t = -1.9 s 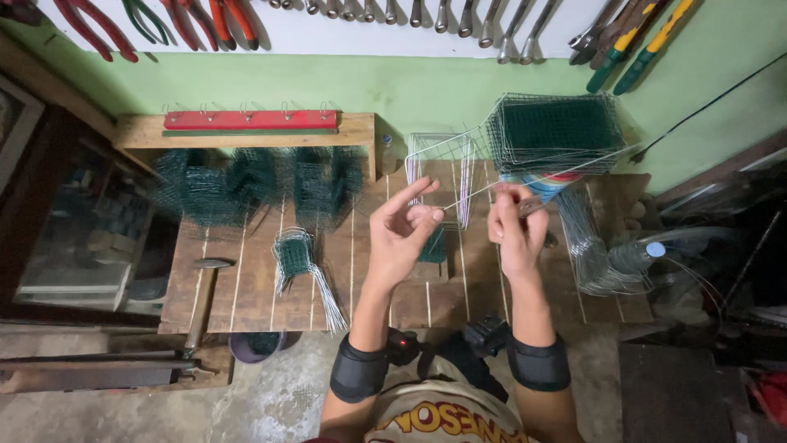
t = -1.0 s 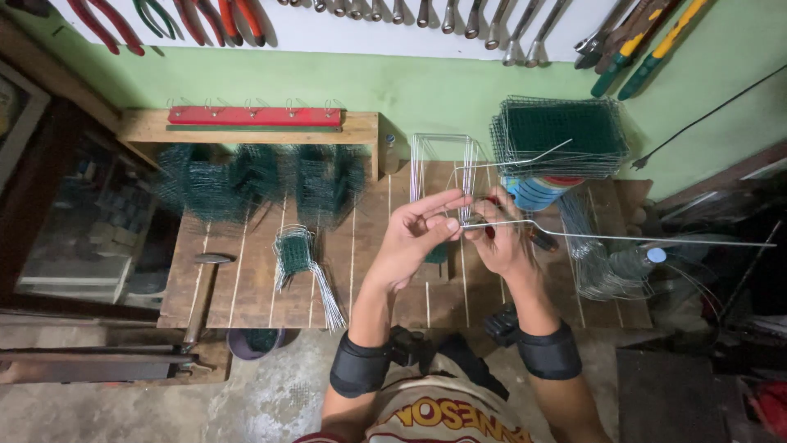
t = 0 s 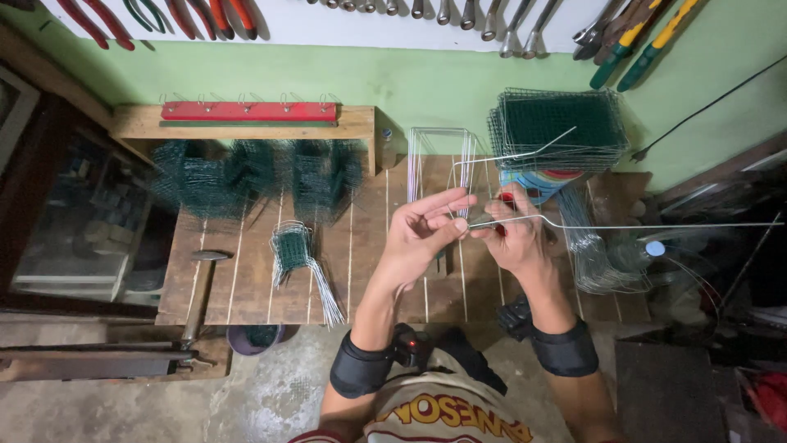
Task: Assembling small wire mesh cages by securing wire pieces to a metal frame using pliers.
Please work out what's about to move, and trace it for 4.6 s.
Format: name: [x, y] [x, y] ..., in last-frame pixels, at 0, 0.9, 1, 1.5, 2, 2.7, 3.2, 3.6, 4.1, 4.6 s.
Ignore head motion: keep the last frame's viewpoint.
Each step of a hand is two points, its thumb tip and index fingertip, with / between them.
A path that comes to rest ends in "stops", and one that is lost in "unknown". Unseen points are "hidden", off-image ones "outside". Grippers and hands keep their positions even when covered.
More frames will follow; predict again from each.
bent wire frame with mesh piece: [467, 194] [455, 175] [455, 175] [440, 147] [441, 154] [446, 165] [441, 184] [439, 188] stops
red-handled pliers: [494, 209] [504, 208] [512, 213] [512, 196] [507, 207] [529, 203] [519, 199] [511, 200] stops
left hand: [461, 226]/[463, 189] [440, 200]/[450, 179] [439, 200]/[453, 182] [459, 181]/[444, 140] [461, 187]/[443, 144] [444, 187]/[432, 171] [393, 163]/[417, 179] [389, 167]/[404, 184] [393, 176]/[403, 187] [391, 179]/[400, 192]
right hand: [469, 231]/[488, 207] [497, 217]/[494, 206] [528, 204]/[516, 203] [507, 175]/[494, 182] [502, 188]/[487, 190] [511, 185]/[496, 196] [500, 188]/[487, 203] [492, 191]/[481, 205] stops

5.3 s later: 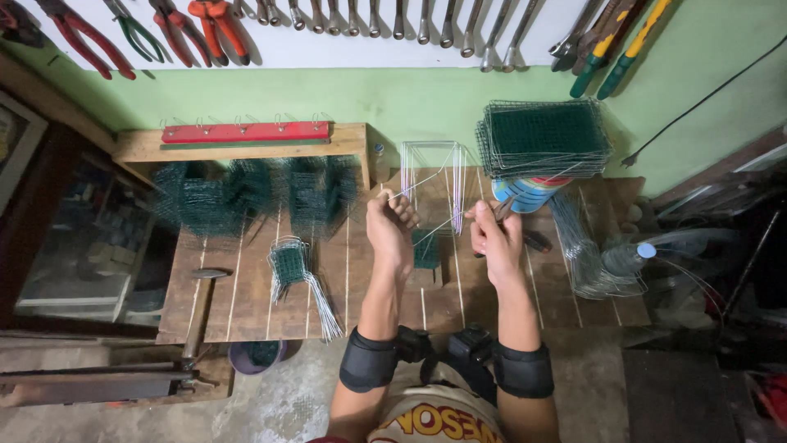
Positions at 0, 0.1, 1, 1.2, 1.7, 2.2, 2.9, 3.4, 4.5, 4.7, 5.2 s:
bent wire frame with mesh piece: [432, 206] [431, 204] [432, 183] [427, 183] [426, 181] [427, 183] [428, 186] [431, 191] [417, 178] [405, 178] [414, 188]
red-handled pliers: [500, 213] [500, 213] [511, 216] [506, 219] [492, 221] [492, 226] [494, 225] [497, 218] [484, 217] [459, 238] hidden
left hand: [383, 193]/[390, 205] [382, 189]/[391, 205] [449, 210]/[439, 180] [442, 207]/[431, 177] [441, 207]/[432, 179] [445, 210]/[433, 181] [448, 212]/[437, 185] [447, 211]/[440, 191] [437, 203]/[433, 184] [428, 203]/[417, 182] [445, 211]/[431, 192]
right hand: [481, 204]/[471, 219] [483, 203]/[471, 216] [492, 201]/[477, 209] [486, 204]/[470, 211] [477, 205]/[459, 208] [462, 214]/[464, 209] [465, 211]/[469, 204] [467, 209]/[469, 205] [461, 208]/[452, 207] [462, 219]/[443, 219] [460, 220]/[448, 210]

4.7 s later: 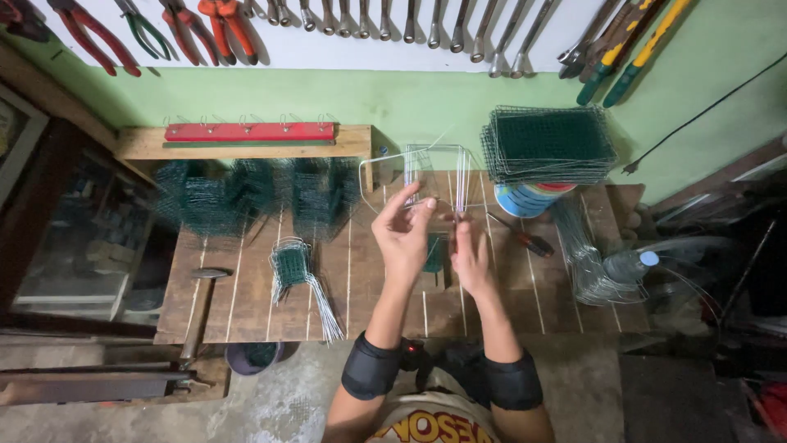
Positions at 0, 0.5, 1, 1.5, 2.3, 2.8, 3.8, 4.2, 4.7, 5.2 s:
bent wire frame with mesh piece: [407, 180] [416, 190] [417, 194] [423, 200] [435, 197] [433, 195] [426, 197] [414, 186] [425, 191] [449, 201]
red-handled pliers: [460, 240] hidden hidden hidden [492, 207] [488, 205] [476, 237] [477, 247] [511, 231] [527, 215]
left hand: [430, 204]/[418, 183] [446, 213]/[432, 193] [446, 212]/[439, 201] [443, 215]/[440, 209] [455, 220]/[451, 197] [452, 219]/[444, 195] [453, 223]/[446, 203] [443, 212]/[423, 183] [455, 217]/[437, 188] [458, 205]/[452, 182]
right hand: [463, 221]/[444, 220] [461, 222]/[449, 212] [462, 221]/[447, 230] [467, 216]/[452, 242] [467, 221]/[486, 196] [463, 215]/[479, 195] [469, 235]/[472, 228] [457, 239]/[458, 233] [492, 219]/[480, 224] [505, 204]/[498, 213]

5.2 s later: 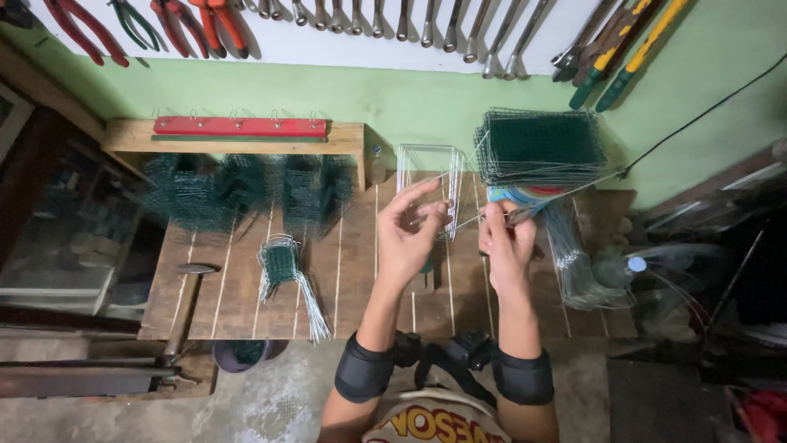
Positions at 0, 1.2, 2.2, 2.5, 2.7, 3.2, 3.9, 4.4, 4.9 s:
bent wire frame with mesh piece: [434, 203] [468, 210] [463, 211] [467, 212] [467, 212] [462, 218] [484, 180] stops
red-handled pliers: [513, 218] [522, 220] [521, 222] [523, 223] [523, 223] [519, 218] [539, 210] [531, 214] [530, 217]
left hand: [443, 207]/[437, 184] [461, 190]/[460, 191] [456, 186]/[457, 194] [460, 186]/[460, 193] [459, 188]/[458, 198] [454, 186]/[455, 190] [499, 217]/[494, 184] [486, 214]/[476, 170] [491, 216]/[479, 172]
right hand: [492, 207]/[485, 216] [490, 219]/[496, 214] [489, 221]/[496, 210] [491, 223]/[502, 213] [491, 225]/[501, 212] [495, 213]/[491, 217] [536, 190]/[521, 191] [513, 198]/[503, 199] [514, 199]/[502, 201]

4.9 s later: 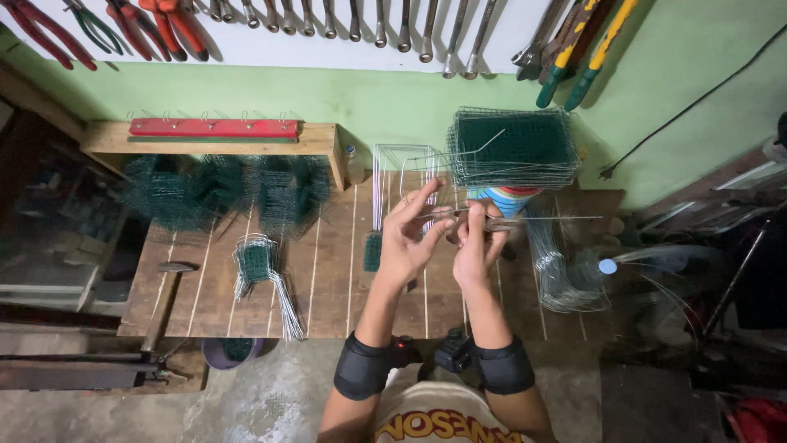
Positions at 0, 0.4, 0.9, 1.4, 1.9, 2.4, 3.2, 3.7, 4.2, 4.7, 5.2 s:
bent wire frame with mesh piece: [439, 186] [439, 188] [427, 186] [421, 181] [420, 183] [422, 186] [432, 201] [436, 207] [441, 201] [451, 210] [454, 215]
red-handled pliers: [493, 225] [492, 229] [489, 218] hidden hidden hidden hidden hidden [473, 217] [481, 219] [484, 218]
left hand: [450, 225]/[436, 180] [448, 220]/[434, 184] [437, 213]/[434, 185] [436, 211]/[428, 182] [435, 211]/[427, 182] [439, 213]/[433, 187] [438, 213]/[438, 198] [430, 218]/[439, 200] [441, 228]/[443, 199] [454, 236]/[461, 203] [457, 241]/[464, 208]
right hand: [476, 207]/[466, 209] [476, 212]/[467, 212] [474, 208]/[462, 207] [453, 221]/[447, 214] [452, 217]/[437, 226] [454, 216]/[437, 226] [455, 217]/[450, 242] [451, 220]/[448, 243] [450, 231]/[459, 211] [465, 241]/[473, 213] [464, 245]/[474, 212]

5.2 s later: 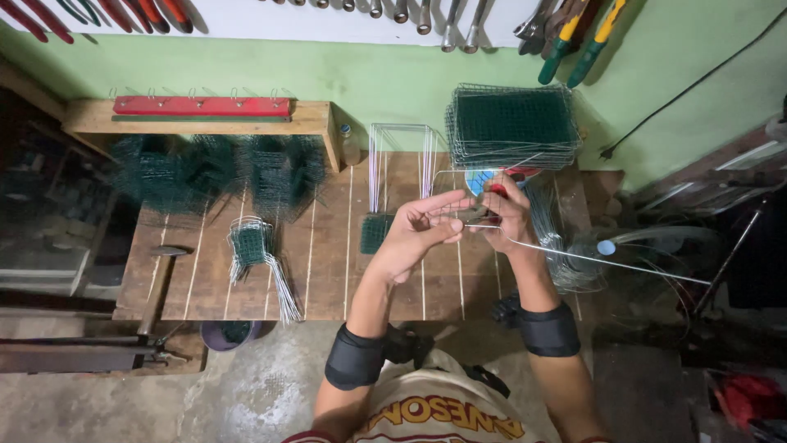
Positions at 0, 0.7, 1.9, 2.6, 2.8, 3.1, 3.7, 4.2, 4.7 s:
bent wire frame with mesh piece: [454, 199] [448, 193] [464, 208] [451, 194] [450, 194] [445, 195] [451, 212] [460, 222] [457, 197]
red-handled pliers: [484, 202] [480, 207] [491, 205] [479, 214] [476, 216] [475, 213] [477, 221] [483, 226] [490, 232]
left hand: [457, 226]/[464, 192] [461, 223]/[455, 190] [463, 227]/[472, 200] [459, 221]/[455, 188] [461, 223]/[455, 190] [461, 224]/[452, 195] [470, 229]/[466, 213] [465, 232]/[475, 224] [461, 227]/[459, 192]
right hand: [464, 230]/[474, 196] [470, 223]/[473, 206] [475, 244]/[479, 200] [473, 227]/[480, 202] [471, 223]/[476, 221] [471, 225]/[471, 223] [479, 229]/[472, 228] [481, 236]/[468, 241] [472, 236]/[479, 208]

